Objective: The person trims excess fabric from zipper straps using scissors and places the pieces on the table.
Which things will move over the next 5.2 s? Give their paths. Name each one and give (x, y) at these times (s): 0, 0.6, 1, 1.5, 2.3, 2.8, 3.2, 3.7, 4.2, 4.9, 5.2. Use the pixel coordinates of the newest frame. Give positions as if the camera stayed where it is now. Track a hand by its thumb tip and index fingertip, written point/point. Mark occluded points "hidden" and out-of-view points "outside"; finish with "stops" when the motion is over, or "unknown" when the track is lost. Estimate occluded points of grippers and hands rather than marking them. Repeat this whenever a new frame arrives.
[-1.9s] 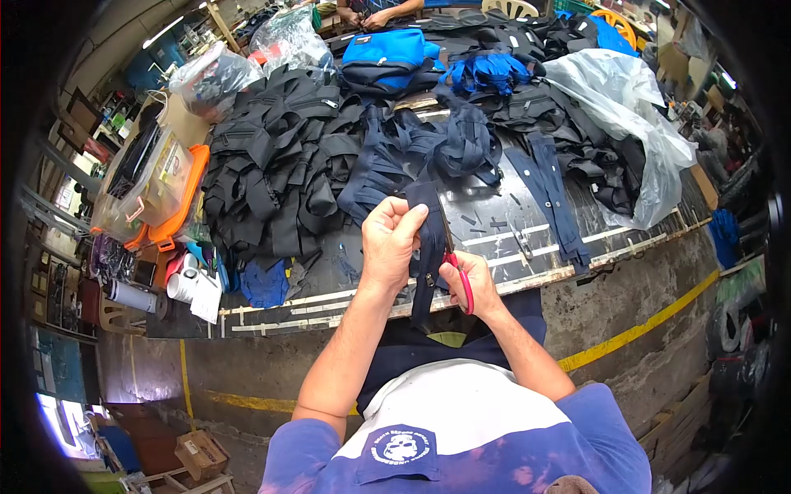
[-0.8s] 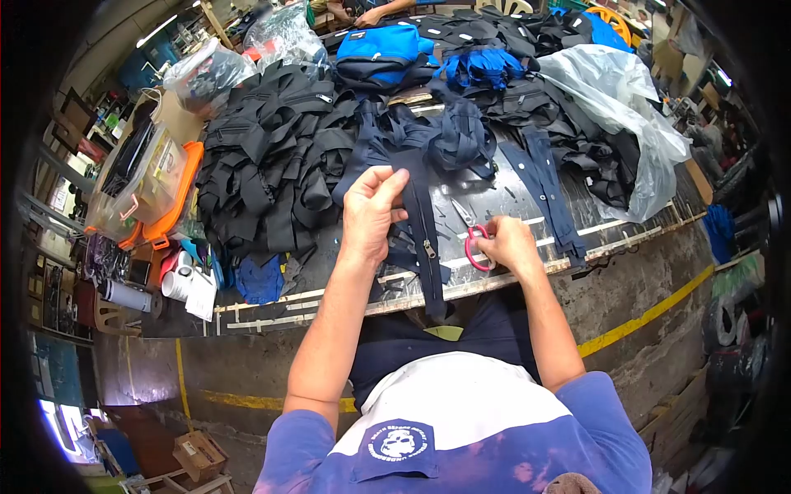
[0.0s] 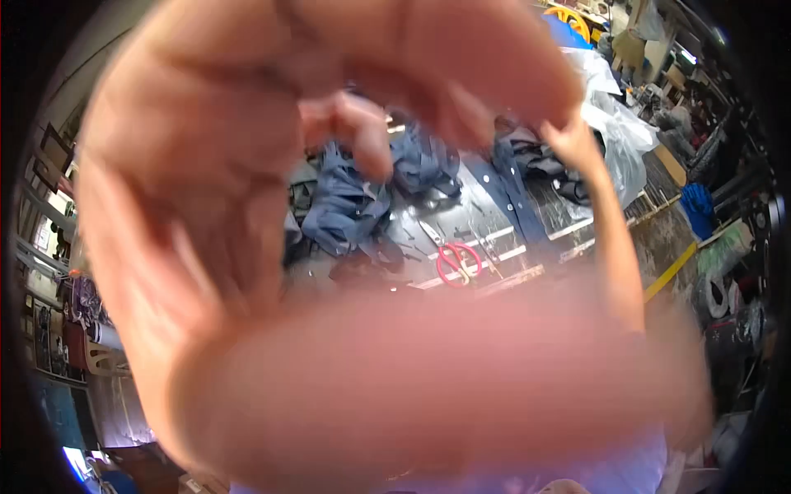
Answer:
red-handled scissors: (447, 251) (447, 251) (388, 268) (431, 252) (359, 290) (399, 244) (399, 263) (354, 283) (343, 279) (349, 278) (351, 279)
navy zipper strap: (367, 285) (367, 285) (367, 285) (367, 285) (337, 288) (346, 289) (347, 286) (334, 280) stops
left hand: (304, 387)/(321, 216) (421, 232)/(390, 105) (287, 269)/(275, 141) (356, 256)/(332, 223) (311, 265)/(312, 252) (321, 243)/(324, 234) (322, 242)/(321, 220) (315, 241)/(302, 221) (318, 252)/(301, 238) stops
right hand: (537, 117)/(536, 114) (504, 231)/(496, 220) (445, 262)/(455, 247) (459, 258)/(461, 254) (390, 293)/(399, 296) (425, 243)/(424, 253) (411, 273)/(412, 280) (361, 288)/(372, 302) (346, 286)/(359, 296) (347, 285)/(363, 300) (346, 287)/(364, 301)

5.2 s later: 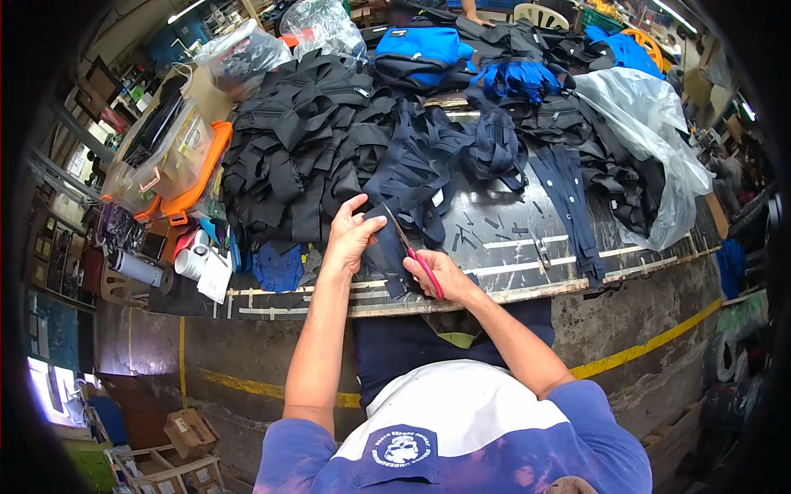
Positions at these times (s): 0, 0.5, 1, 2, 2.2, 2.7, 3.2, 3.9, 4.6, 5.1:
red-handled scissors: (410, 252) (421, 248) (499, 255) (501, 254) (501, 254) (501, 254) (501, 254) (501, 254) (500, 249) (501, 247)
navy zipper strap: (389, 249) (394, 251) (428, 220) (584, 110) (581, 175) (606, 257) (602, 174) (452, 12) hidden hidden
left hand: (385, 219)/(368, 197) (384, 225)/(369, 200) (436, 186)/(404, 128) (523, 228)/(510, 193) (549, 198)/(528, 157) (518, 304)/(532, 303) (484, 270)/(489, 267) (477, 250)/(479, 246) (442, 223)/(440, 227) (385, 206)/(391, 196)
right hand: (404, 259)/(417, 277) (411, 257)/(425, 272) (492, 251)/(507, 235) (610, 109)/(610, 114) (610, 173)/(601, 154) (658, 189)/(647, 190) (633, 95)/(624, 103) (510, 9)/(506, 18) (513, 268)/(522, 256) (516, 271)/(526, 263)

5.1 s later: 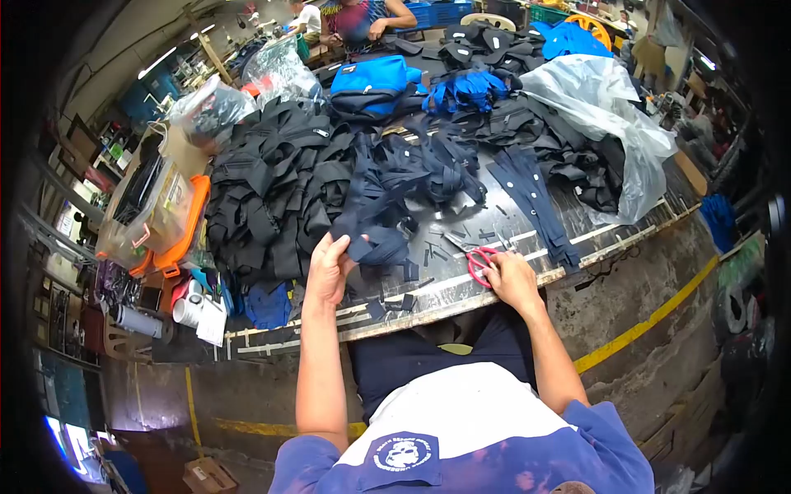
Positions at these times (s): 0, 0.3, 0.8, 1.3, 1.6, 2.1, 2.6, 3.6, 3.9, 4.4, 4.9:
red-handled scissors: (472, 254) (478, 255) (470, 263) (473, 261) (482, 259) (494, 260) (441, 300) (426, 293) (420, 295) (415, 285) (417, 287)
navy zipper strap: (371, 247) (351, 267) (398, 270) (361, 237) (407, 247) (375, 281) (381, 263) (373, 271) (374, 273) (385, 278) (385, 278)
left hand: (347, 234)/(353, 224) (333, 251)/(321, 240) (408, 240)/(387, 227) (405, 242)/(404, 236) (388, 230)/(381, 219) (363, 268)/(371, 261) (362, 255)/(373, 244) (361, 256)/(381, 234) (363, 255)/(383, 231) (375, 258)/(395, 236) (377, 261)/(397, 238)
right hand: (486, 274)/(495, 264) (485, 275)/(492, 274) (478, 281)/(490, 278) (476, 278)/(489, 276) (483, 278)/(489, 274) (482, 281)/(490, 273) (436, 319)/(444, 309) (423, 307)/(425, 307) (413, 307)/(421, 311) (407, 297)/(415, 302) (411, 297)/(419, 305)

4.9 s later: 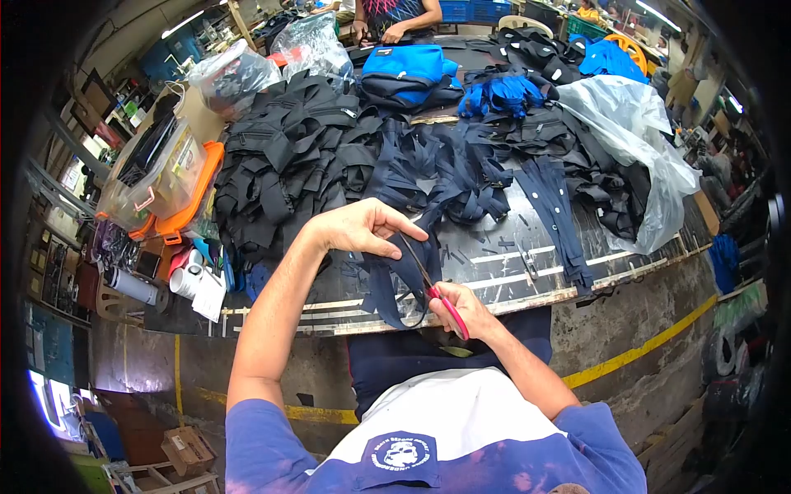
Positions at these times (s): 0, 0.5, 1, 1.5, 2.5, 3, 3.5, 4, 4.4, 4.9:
red-handled scissors: (431, 288) (435, 287) (482, 239) (505, 247) (466, 295) (466, 300) (468, 297) (466, 295) (467, 285) (509, 208)
navy zipper strap: (407, 279) (406, 280) (440, 257) (456, 268) (443, 285) (441, 287) (443, 289) (443, 287) (447, 283) (468, 217)
left hand: (401, 261)/(424, 238) (404, 265)/(437, 229) (423, 253)/(447, 211) (425, 251)/(446, 240) (434, 256)/(461, 237) (434, 261)/(463, 240) (441, 263)/(474, 233) (445, 263)/(479, 209) (453, 257)/(478, 196) (447, 222)/(442, 151)
right hand: (429, 301)/(435, 309) (429, 306)/(438, 306) (446, 270)/(461, 261) (479, 262)/(489, 256) (459, 314)/(468, 319) (458, 318)/(469, 323) (452, 317)/(464, 315) (451, 319)/(464, 311) (454, 308)/(465, 305) (475, 222)/(490, 206)

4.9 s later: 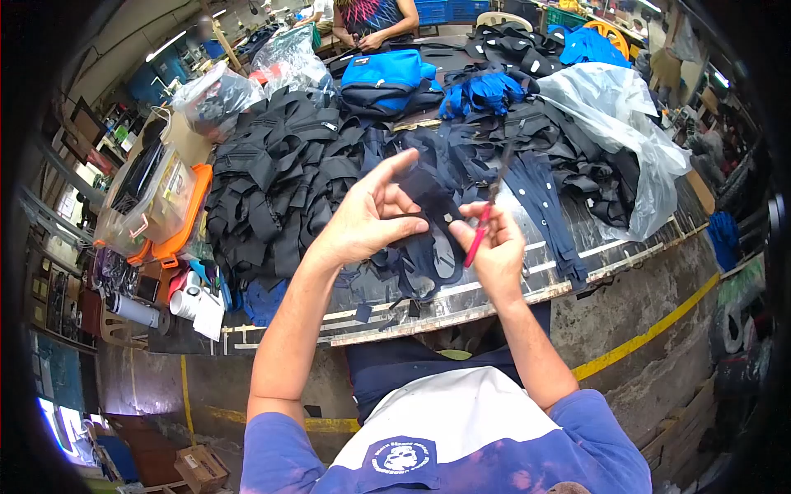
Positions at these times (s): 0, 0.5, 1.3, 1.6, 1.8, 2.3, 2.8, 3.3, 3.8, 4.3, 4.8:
red-handled scissors: (487, 210) (482, 197) (461, 256) (461, 257) (460, 260) (467, 253) (473, 246) (494, 240) (507, 233) (467, 285) (467, 280)
navy zipper strap: (445, 222) (429, 252) (448, 258) (448, 262) (448, 263) (455, 271) (456, 266) (447, 254) (450, 254) (432, 239) (434, 243)
left hand: (423, 229)/(414, 159) (420, 189)/(410, 151) (437, 206)/(442, 204) (437, 206)/(441, 204) (438, 207)/(442, 205) (449, 214)/(453, 218) (448, 246)/(459, 209) (435, 222)/(435, 223) (446, 228)/(449, 230) (429, 198)/(429, 207) (432, 205)/(435, 207)
right hand: (453, 227)/(468, 209) (438, 225)/(453, 209) (447, 272)/(453, 267) (445, 273)/(446, 269) (445, 273)/(446, 274) (448, 269)/(447, 265) (461, 273)/(446, 266) (475, 259)/(464, 261) (471, 246)/(480, 248) (450, 303)/(466, 298) (450, 297)/(467, 297)

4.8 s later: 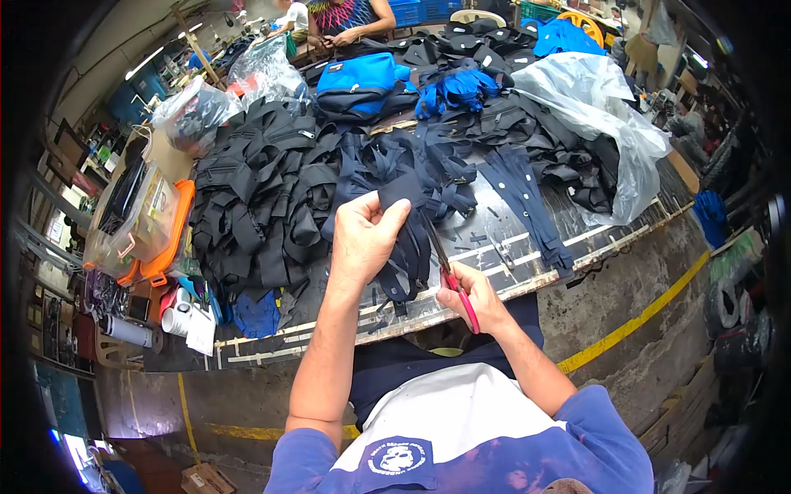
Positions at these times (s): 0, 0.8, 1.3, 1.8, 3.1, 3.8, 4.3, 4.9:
red-handled scissors: (450, 275) (447, 267) (451, 264) (464, 257) (461, 258) (433, 306) (424, 299) (424, 298)
navy zipper strap: (412, 241) (425, 250) (428, 252) (402, 244) (503, 198) stops
navy zipper strap: hidden hidden hidden hidden (372, 250) (382, 274) (391, 279) (395, 281)
left hand: (408, 204)/(411, 205) (423, 216)/(426, 220) (427, 228)/(429, 232) (395, 219)/(374, 184) (355, 241)/(368, 224) (366, 268)/(390, 243) (381, 271)/(408, 243) (384, 271)/(412, 246)
right hand: (433, 293)/(451, 293) (431, 281)/(442, 288) (436, 276)/(447, 287) (469, 261)/(482, 254) (468, 276)/(482, 266) (437, 333)/(437, 319) (419, 319)/(424, 312) (419, 317)/(433, 326)

